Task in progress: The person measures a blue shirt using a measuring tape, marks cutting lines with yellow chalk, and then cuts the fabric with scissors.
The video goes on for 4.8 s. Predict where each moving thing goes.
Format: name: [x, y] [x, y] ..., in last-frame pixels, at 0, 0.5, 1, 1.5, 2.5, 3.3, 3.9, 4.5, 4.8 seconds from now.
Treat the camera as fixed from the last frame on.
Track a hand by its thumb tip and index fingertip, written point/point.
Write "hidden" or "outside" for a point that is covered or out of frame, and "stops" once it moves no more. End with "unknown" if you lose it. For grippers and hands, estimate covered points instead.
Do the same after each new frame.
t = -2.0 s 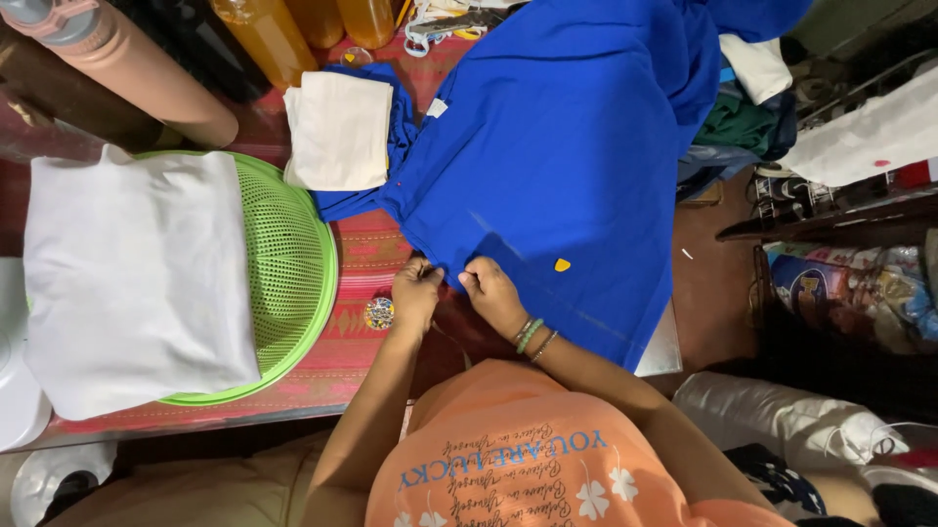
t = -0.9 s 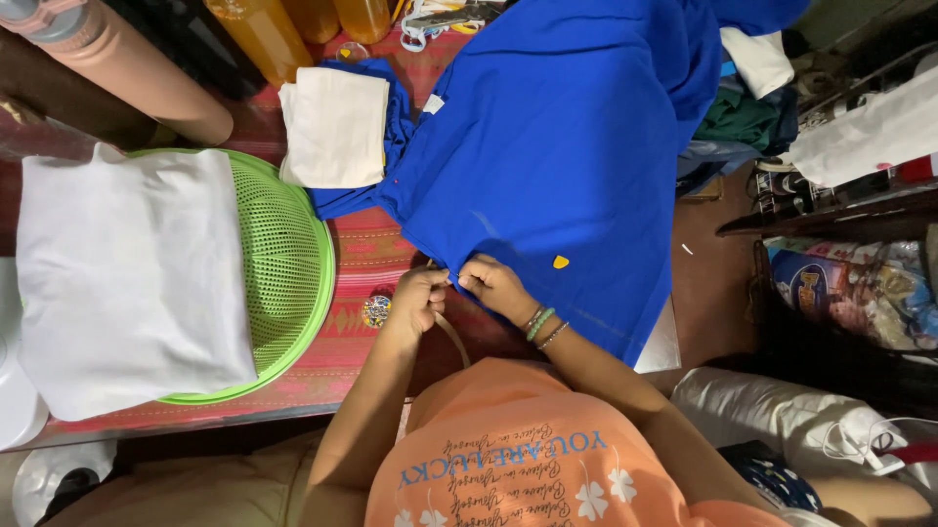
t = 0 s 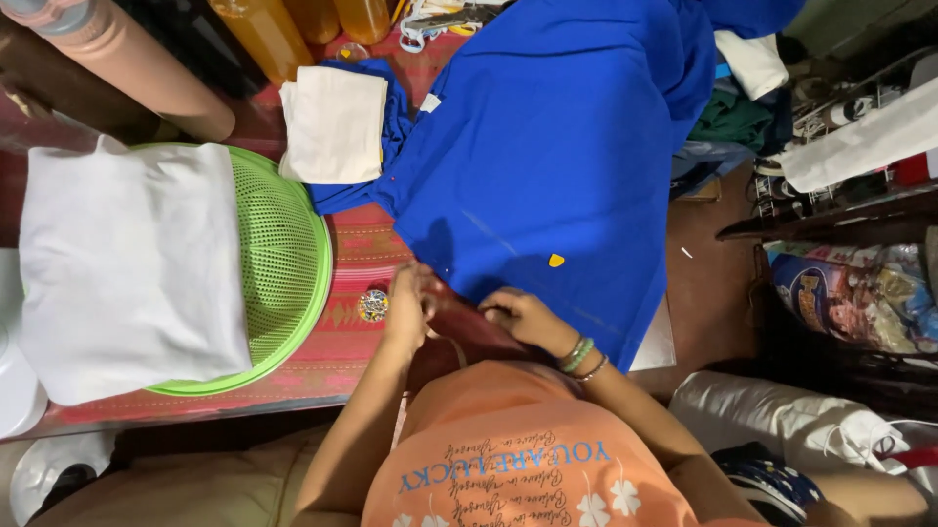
measuring tape: [451, 343] [460, 311] [469, 270] [508, 301] [520, 308] [514, 314] [477, 287] [462, 278] [464, 276]
left hand: [414, 260]/[428, 266] [453, 263]/[484, 297] [444, 296]/[448, 297] [487, 322]/[488, 315] [503, 336]/[509, 334] [494, 341]/[500, 336] [450, 309]/[457, 299] [438, 303]/[443, 286] [441, 304]/[453, 290]
right hand: [481, 314]/[476, 307] [465, 289]/[464, 284] [491, 234]/[493, 237] [527, 257]/[529, 250] [529, 337]/[540, 331] [529, 334]/[543, 328] [499, 310]/[511, 304] [482, 296]/[497, 288] [483, 295]/[496, 287]

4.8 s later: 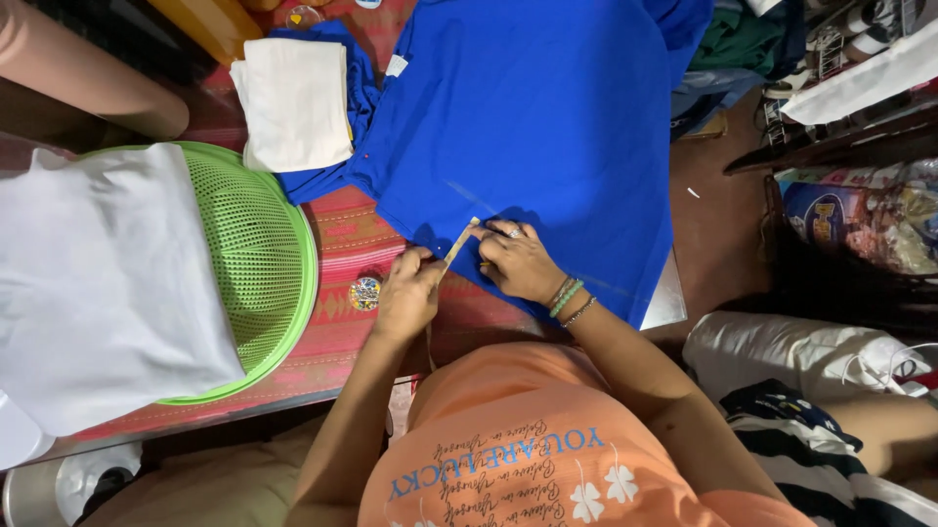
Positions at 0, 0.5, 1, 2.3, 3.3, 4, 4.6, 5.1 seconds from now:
measuring tape: [453, 253] [454, 253] [455, 252] [439, 288] [435, 296] stops
left hand: [433, 285]/[443, 268] [435, 284]/[443, 270] [438, 285]/[445, 272] [458, 250]/[469, 246] [460, 251]/[465, 249] [458, 251]/[464, 248] [454, 253]/[467, 246] [454, 251]/[460, 248]
right hand: [474, 271]/[487, 261] [475, 271]/[490, 261] [479, 270]/[491, 260] [485, 219]/[486, 210] [473, 228]/[468, 221] [470, 223]/[468, 217] [495, 236]/[490, 231] [459, 218]/[451, 213]

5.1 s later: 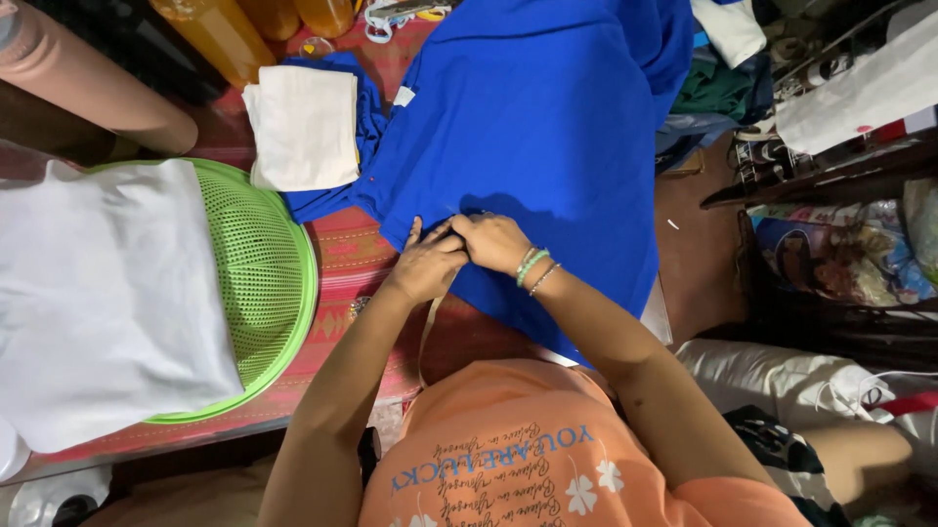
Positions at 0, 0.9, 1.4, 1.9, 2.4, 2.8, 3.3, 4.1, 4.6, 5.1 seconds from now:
measuring tape: [434, 309] [436, 326] [500, 261] [487, 273] [486, 274] [485, 275] [487, 277] [484, 284] stops
yellow tailor's chalk: hidden [532, 254] [543, 241] hidden hidden hidden hidden hidden hidden [504, 237]
left hand: [458, 268]/[464, 266] [475, 276]/[490, 265] [490, 286]/[502, 269] [471, 296]/[477, 269] [468, 302]/[467, 291] [469, 303]/[468, 285] [472, 306]/[474, 289] [471, 293]/[482, 283] [489, 273]/[498, 269] [486, 276]/[501, 264]
right hand: [465, 236]/[457, 231] [523, 254]/[526, 247] [536, 242]/[540, 234] [524, 263]/[499, 253] [519, 261]/[494, 251] [520, 260]/[496, 252] [522, 261]/[498, 252] [521, 260]/[499, 253] [517, 255]/[502, 232] [502, 238]/[503, 232]

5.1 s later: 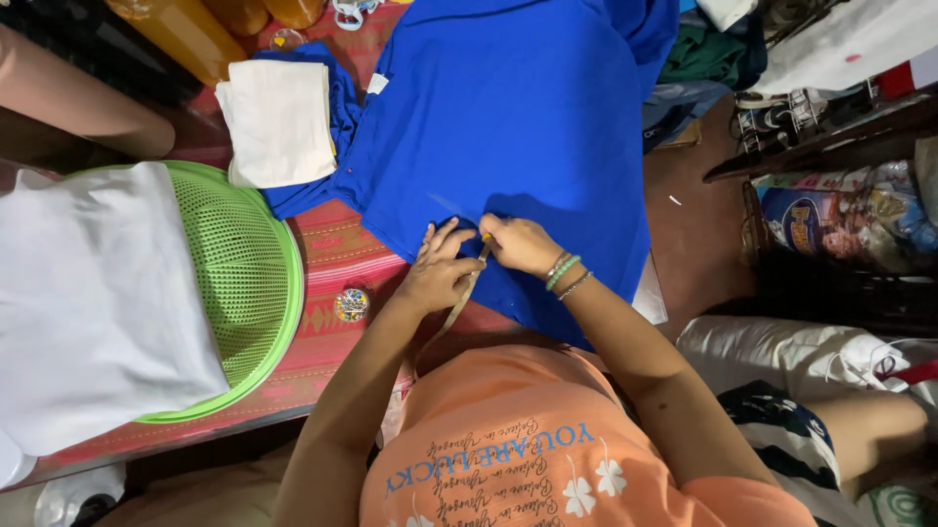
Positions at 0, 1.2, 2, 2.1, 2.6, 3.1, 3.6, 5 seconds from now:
measuring tape: [466, 290] [463, 297] [519, 284] [507, 312] [506, 318] [510, 304] [509, 306] [511, 315]
yellow tailor's chalk: [487, 237] [637, 309] [569, 330] [560, 341] [530, 306] [530, 311] hidden [535, 305]
left hand: [469, 279]/[483, 266] [467, 296]/[474, 270] [522, 327]/[533, 291] [524, 329]/[530, 286] [521, 332]/[517, 300] [502, 317]/[497, 313] [495, 316]/[495, 313] [502, 320]/[518, 298]
right hand: [484, 239]/[485, 232] [631, 309]/[633, 309] [564, 334]/[570, 333] [553, 344]/[560, 343] [521, 309]/[527, 304] stops

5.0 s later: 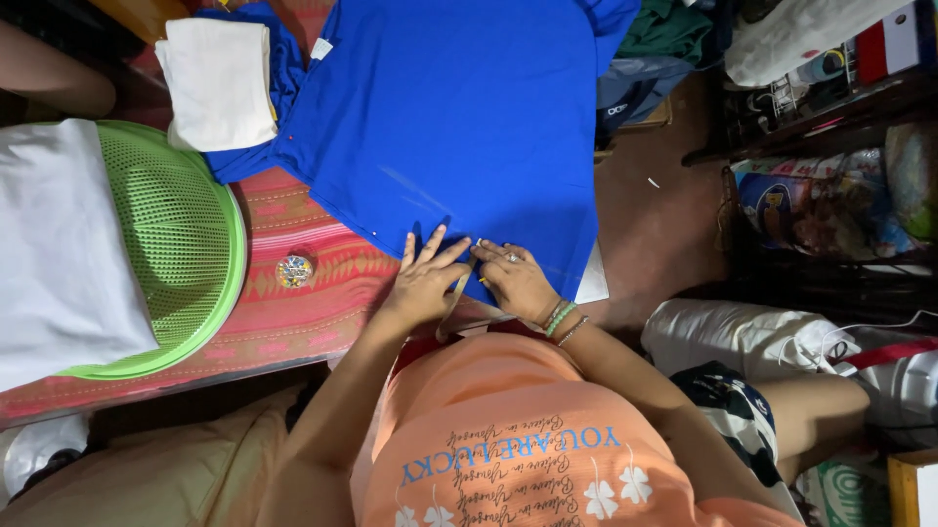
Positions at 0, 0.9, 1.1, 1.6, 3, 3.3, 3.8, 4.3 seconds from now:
blue shirt: [463, 123] [463, 123] [463, 123] [463, 123] [461, 124] [469, 144] [480, 146] [477, 138]
measuring tape: [459, 288] [462, 288] [462, 289] [464, 286] [487, 285] [530, 281] [502, 271] [460, 258]
yellow tailor's chalk: [484, 280] [458, 227] [470, 228] [501, 232] hidden hidden hidden hidden
left hand: [450, 294]/[467, 271] [451, 299]/[467, 274] [453, 299]/[467, 273] [451, 300]/[465, 281] [486, 300]/[492, 282] [524, 308]/[533, 287] [499, 305]/[505, 272] [451, 293]/[462, 260]
right hand: [474, 279]/[482, 275] [459, 228]/[453, 222] [457, 229]/[442, 229] [497, 236]/[495, 230] [515, 255]/[515, 259] [552, 274]/[556, 274] [570, 271]/[575, 269] [489, 265]/[463, 258]

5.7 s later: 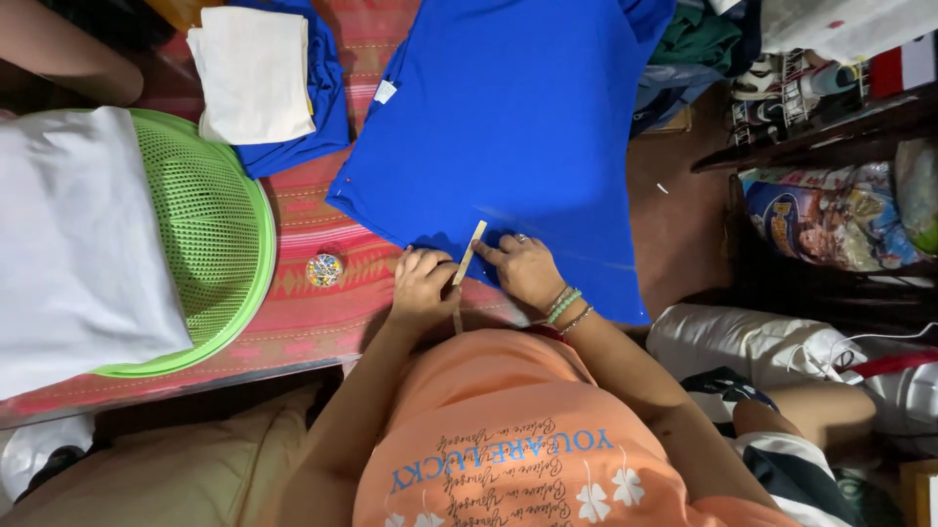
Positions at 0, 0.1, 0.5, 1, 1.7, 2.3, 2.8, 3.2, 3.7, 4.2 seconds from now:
left hand: [460, 286]/[456, 269] [460, 288]/[459, 268] [459, 291]/[461, 272] [463, 265]/[459, 265] [457, 261]/[482, 232] stops
right hand: [497, 257]/[475, 246] [496, 257]/[473, 245] [494, 256]/[475, 246] [497, 257]/[474, 245] [500, 256]/[474, 243] [498, 257]/[474, 245] [496, 224]/[499, 218] [476, 218]/[470, 212] [507, 237]/[487, 230] [467, 220]/[463, 211]

